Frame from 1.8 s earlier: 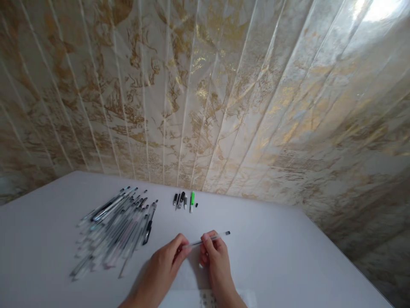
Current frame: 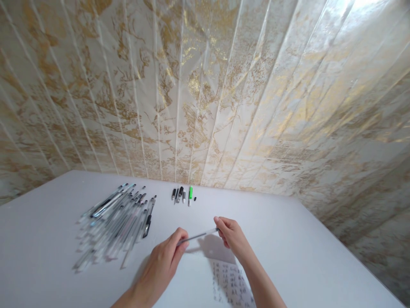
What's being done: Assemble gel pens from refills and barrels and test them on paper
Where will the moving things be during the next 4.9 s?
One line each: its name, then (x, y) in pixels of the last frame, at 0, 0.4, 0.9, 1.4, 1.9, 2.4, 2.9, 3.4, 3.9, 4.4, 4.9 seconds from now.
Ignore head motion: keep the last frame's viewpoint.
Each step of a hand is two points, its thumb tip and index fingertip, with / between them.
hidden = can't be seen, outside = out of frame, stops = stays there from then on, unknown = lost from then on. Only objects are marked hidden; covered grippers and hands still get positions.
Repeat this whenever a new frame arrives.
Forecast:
small black end plug: (217, 228) (216, 227) (215, 225) (213, 224) (212, 222) (217, 232) (215, 229) (215, 227) (215, 226) (216, 225) (216, 229)
left hand: (186, 242)/(186, 248) (186, 244)/(185, 254) (184, 233)/(181, 249) (189, 241)/(179, 258) (188, 241)/(178, 265) (189, 244)/(187, 265) (190, 244)/(186, 257) (191, 245)/(186, 258) (191, 240)/(183, 261) (190, 236)/(191, 251) (191, 240)/(189, 256)
right hand: (214, 217)/(223, 233) (213, 218)/(224, 232) (212, 220)/(218, 233) (213, 219)/(218, 230) (217, 219)/(216, 226) (218, 227)/(220, 233) (216, 221)/(222, 237) (215, 227)/(220, 237) (215, 230)/(219, 234) (217, 223)/(216, 229) (215, 221)/(224, 238)

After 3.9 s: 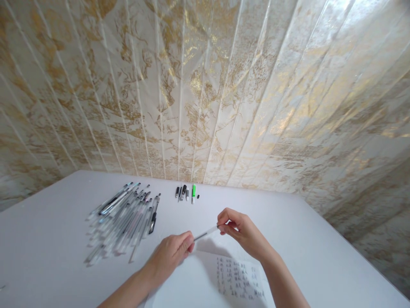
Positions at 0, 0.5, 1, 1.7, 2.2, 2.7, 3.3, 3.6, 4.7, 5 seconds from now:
clear pen barrel: (201, 236) (200, 232) (201, 235) (193, 229) (185, 225) (192, 227) (203, 231) (244, 198) hidden hidden
thin black ink refill: hidden hidden hidden (193, 229) (191, 223) (221, 242) (210, 264) (239, 232) hidden hidden
small black end plug: (218, 222) (218, 221) (219, 225) (218, 231) hidden hidden hidden hidden hidden hidden
left hand: (195, 236)/(188, 255) (194, 232)/(195, 246) (195, 235)/(194, 251) (191, 231)/(189, 236) (181, 226)/(186, 224) (181, 221)/(181, 229) (205, 229)/(200, 247) (203, 235)/(194, 257) (215, 192)/(212, 189) unknown
right hand: (218, 226)/(222, 230) (220, 219)/(219, 225) (218, 217)/(227, 234) (216, 223)/(213, 221) (212, 218)/(206, 215) (230, 207)/(225, 218) (208, 217)/(200, 227) (239, 193)/(229, 203) unknown

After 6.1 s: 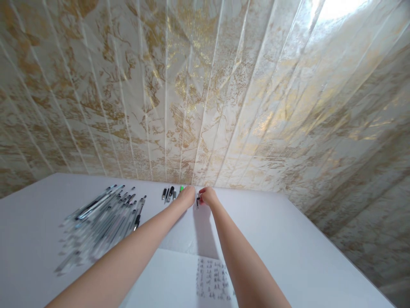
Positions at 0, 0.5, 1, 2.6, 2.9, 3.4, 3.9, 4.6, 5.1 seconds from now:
gel pen with black grip: (140, 214) (140, 214) (139, 212) (185, 247) (179, 238) (193, 238) (197, 231) (190, 235) (191, 236)
left hand: (199, 196)/(197, 191) (161, 225)/(167, 220) (136, 219)/(134, 214) (173, 268)/(169, 272) (169, 260)/(166, 271) (193, 249)/(184, 241) (193, 246)/(192, 248) (173, 250)/(176, 250) (170, 247)/(172, 256)
right hand: (196, 192)/(198, 191) (200, 189)/(199, 190) (176, 240)/(180, 243) (197, 218)/(211, 237) (185, 214)/(192, 224) (198, 199)/(201, 195) (193, 194)/(197, 191) (179, 231)/(184, 242) (187, 230)/(188, 240)

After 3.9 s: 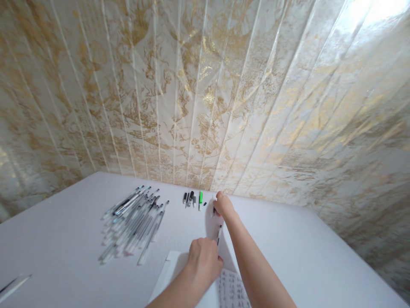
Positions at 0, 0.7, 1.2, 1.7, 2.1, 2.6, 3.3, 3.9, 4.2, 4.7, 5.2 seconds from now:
gel pen with black grip: (218, 240) (214, 244) (216, 245) (217, 246) (216, 246) (219, 241) (221, 240) (208, 282) (193, 284) (218, 241) (229, 206)
clear pen cap with black clip: hidden hidden hidden (183, 264) (181, 266) (180, 262) (178, 266) (183, 253) (185, 247) (189, 239) (193, 246)
left hand: (215, 256)/(213, 257) (197, 257)/(200, 257) (194, 253)/(196, 263) (196, 254)/(194, 265) (195, 257)/(194, 262) (194, 255)/(195, 258) (179, 272)/(187, 268) (190, 283)/(200, 284) (172, 270)/(188, 265) (182, 247)/(195, 241) (184, 253)/(198, 249)
right hand: (213, 201)/(216, 197) (205, 239)/(208, 250) (212, 239)/(212, 249) (211, 243)/(209, 251) (211, 242)/(210, 250) (217, 236)/(214, 243) (213, 239)/(214, 249) (213, 289)/(205, 281) (202, 304)/(193, 286) (213, 244)/(214, 244) (225, 207)/(227, 206)

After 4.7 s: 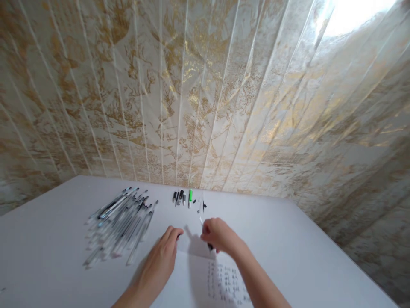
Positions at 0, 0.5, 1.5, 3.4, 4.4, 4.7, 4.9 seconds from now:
gel pen with black grip: (206, 234) (217, 202) stops
clear pen cap with black clip: (179, 236) (183, 243) (179, 242) (210, 200) stops
clear pen barrel: (143, 233) (143, 233) (143, 233) (143, 233) (154, 214) (194, 241) (193, 246)
small black end plug: hidden hidden hidden hidden hidden (212, 225) (211, 236)
right hand: (202, 238)/(203, 238) (213, 203)/(216, 202) (211, 202)/(213, 200) (214, 205)/(217, 203) (205, 203)/(205, 200) (190, 239)/(188, 245) (196, 237)/(191, 247)

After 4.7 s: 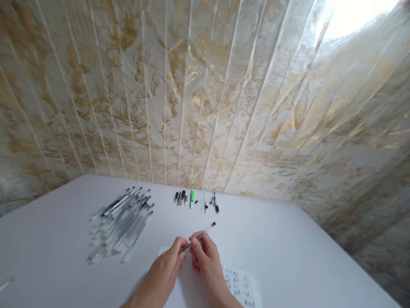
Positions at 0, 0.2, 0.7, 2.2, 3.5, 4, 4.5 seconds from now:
clear pen barrel: (195, 240) (194, 245) (190, 241) (191, 244) (192, 246) (178, 246) (178, 237)
thin black ink refill: hidden hidden hidden hidden hidden (177, 247) (178, 237)
small black end plug: (213, 224) (212, 235) (207, 234) (208, 235) hidden (220, 227) (199, 244)
left hand: (183, 251)/(190, 252) (182, 252)/(186, 258) (178, 248)/(183, 248) (179, 248)/(176, 266) (182, 250)/(178, 266) (178, 236)/(174, 260) (173, 239)/(176, 240)
right hand: (191, 237)/(189, 244) (197, 235)/(192, 245) (208, 222)/(217, 242) (211, 227)/(215, 240) (207, 233)/(214, 242) (221, 225)/(222, 228) (200, 232)/(193, 230)

